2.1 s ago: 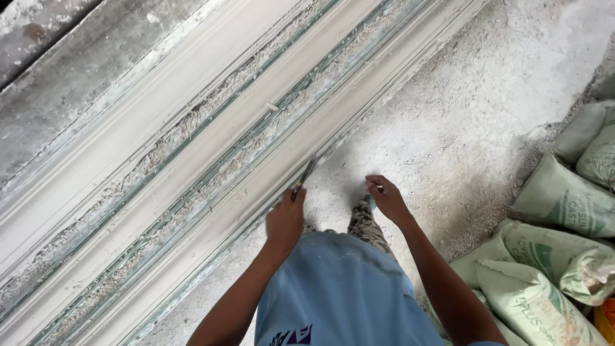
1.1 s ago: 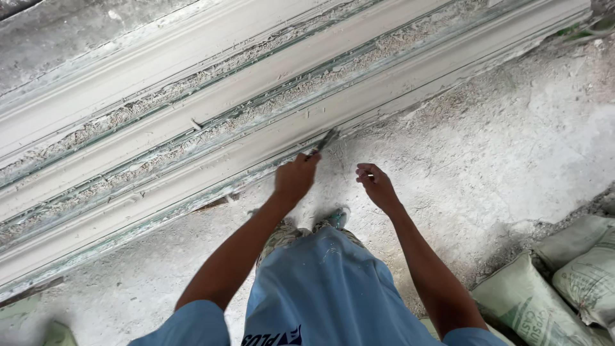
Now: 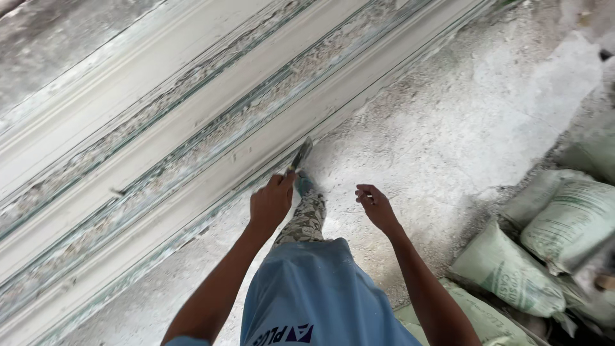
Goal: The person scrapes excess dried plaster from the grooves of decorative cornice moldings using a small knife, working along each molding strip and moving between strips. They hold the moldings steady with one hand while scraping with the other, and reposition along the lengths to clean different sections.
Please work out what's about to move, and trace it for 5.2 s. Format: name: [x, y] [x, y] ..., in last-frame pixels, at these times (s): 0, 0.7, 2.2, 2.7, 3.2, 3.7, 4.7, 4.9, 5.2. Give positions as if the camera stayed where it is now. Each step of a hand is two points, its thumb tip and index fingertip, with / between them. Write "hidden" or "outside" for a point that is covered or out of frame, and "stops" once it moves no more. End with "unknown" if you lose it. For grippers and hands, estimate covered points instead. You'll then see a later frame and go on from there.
small putty knife with a dark purple handle: [299, 159] [343, 95] [322, 159] [278, 197] [293, 174] [326, 146] [321, 146] [280, 160] [333, 116]
left hand: [290, 186]/[293, 175] [334, 117]/[330, 101] [329, 177]/[315, 169] [280, 220]/[278, 202] [286, 195]/[291, 179] [318, 162]/[325, 149] [319, 161]/[314, 149] [271, 180]/[270, 166] [328, 136]/[332, 123]
right hand: [358, 190]/[355, 183] [426, 101]/[420, 97] [447, 8]/[437, 17] [425, 69]/[430, 68] [374, 108]/[362, 119] [381, 102]/[362, 114] [408, 98]/[400, 99] [381, 110]/[375, 108] [350, 119]/[345, 122]

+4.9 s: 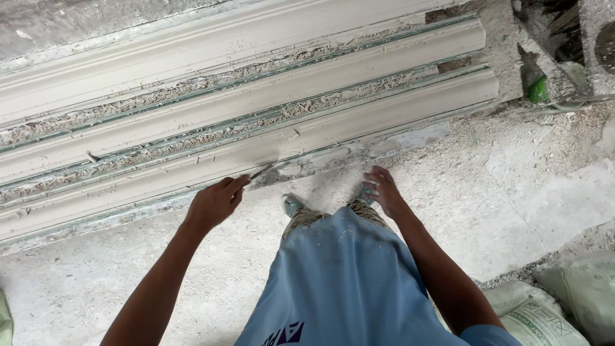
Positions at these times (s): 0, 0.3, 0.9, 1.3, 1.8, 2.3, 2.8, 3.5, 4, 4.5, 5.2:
small putty knife with a dark purple handle: [258, 175] [321, 155] [337, 142] [334, 155] [327, 149] [334, 146] [335, 159] stops
left hand: [241, 190]/[247, 176] [309, 171]/[318, 161] [331, 153]/[337, 152] [321, 171]/[327, 167] [311, 165]/[317, 161] [318, 155]/[323, 155] [321, 185]/[326, 177] [319, 184]/[323, 174] [320, 180]/[326, 171] [323, 179]/[330, 169] [329, 178]/[338, 167]
right hand: [368, 167]/[368, 161] [336, 164]/[334, 163] [370, 163]/[364, 162] [381, 156]/[376, 153] [377, 157]/[383, 138] [444, 150]/[450, 153] [445, 118]/[435, 114] [456, 109]/[488, 101] [468, 106]/[481, 88] [474, 108]/[483, 89] [463, 113]/[475, 90]

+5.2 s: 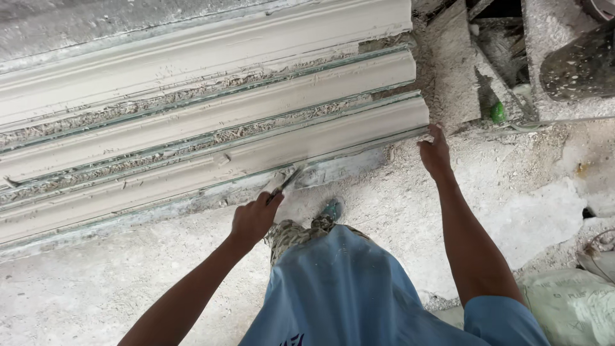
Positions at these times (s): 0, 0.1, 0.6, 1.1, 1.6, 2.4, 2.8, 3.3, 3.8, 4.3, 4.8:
small putty knife with a dark purple handle: [284, 184] [323, 166] [366, 160] [403, 149] [392, 152] [316, 186] [322, 170] [322, 169] [287, 183] [287, 178] [276, 180]
left hand: [281, 200]/[290, 188] [311, 185]/[316, 177] [363, 175]/[367, 159] [389, 171]/[391, 158] [405, 157]/[403, 153] [337, 198]/[314, 188] [350, 166]/[325, 171] [334, 166]/[312, 172] [305, 188]/[287, 184] [276, 203]/[281, 183] [264, 192]/[279, 178]
right hand: [415, 136]/[427, 114] [415, 138]/[426, 118] [424, 142]/[416, 116] [425, 150]/[419, 116] [440, 140]/[443, 123] [341, 149]/[331, 122] [335, 158]/[314, 126] [332, 159]/[309, 128] [331, 161]/[308, 131] [348, 153]/[354, 115] [406, 139]/[407, 145]

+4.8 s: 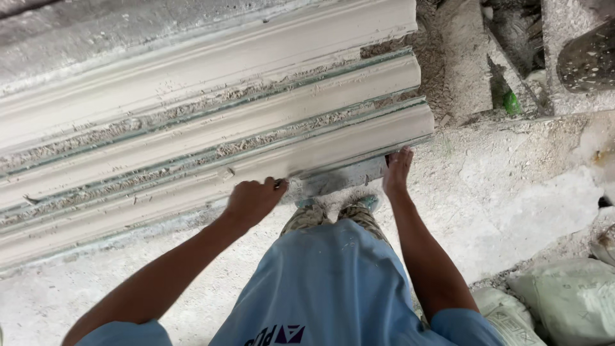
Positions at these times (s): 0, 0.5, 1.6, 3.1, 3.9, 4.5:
small putty knife with a dark purple handle: [281, 183] [286, 172] [291, 173] [315, 159] [369, 144] [386, 138]
left hand: [270, 194]/[283, 180] [261, 184]/[273, 176] [271, 186]/[284, 173] [293, 170]/[309, 158] [358, 150]/[361, 142] [374, 142]/[380, 133]
right hand: [412, 137]/[414, 141] [414, 139]/[404, 138] [408, 137]/[395, 133] [394, 131]/[385, 129] [383, 127]/[370, 125] [375, 128]/[368, 124]

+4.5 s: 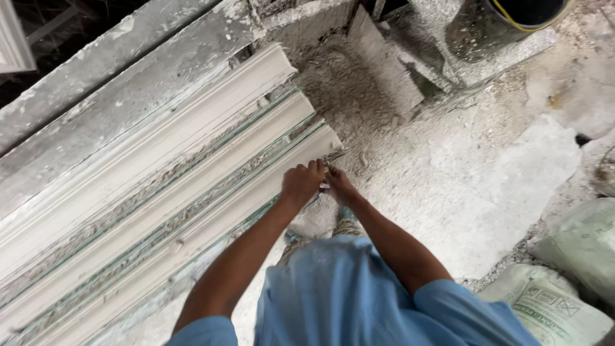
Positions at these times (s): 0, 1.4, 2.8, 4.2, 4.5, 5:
small putty knife with a dark purple handle: [327, 164] [343, 158] [227, 318] outside outside outside
left hand: [318, 172]/[320, 162] [333, 171]/[335, 153] [244, 326]/[232, 325] outside outside outside
right hand: [315, 159]/[308, 158] [353, 159]/[352, 160] [254, 220]/[257, 218] outside outside outside

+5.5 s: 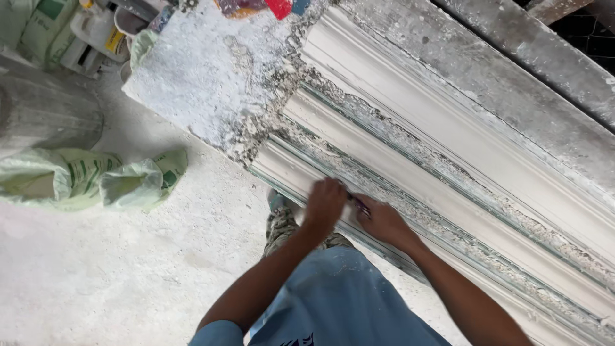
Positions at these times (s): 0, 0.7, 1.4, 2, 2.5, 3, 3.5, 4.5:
small putty knife with a dark purple handle: [352, 198] [296, 166] [337, 184] [313, 160] [303, 157] [292, 154] [311, 159] [314, 174]
left hand: [336, 199]/[336, 191] [290, 170]/[288, 160] [320, 180]/[317, 174] [295, 185]/[289, 164] [285, 174]/[284, 160] [273, 156]/[288, 141] [292, 157]/[299, 155] [282, 159]/[306, 164]
right hand: [356, 212]/[352, 192] [307, 180]/[303, 163] [337, 191]/[328, 174] [319, 173]/[316, 177] [290, 162]/[289, 165] [373, 226]/[398, 216] [388, 246]/[440, 262] [382, 249]/[432, 269]

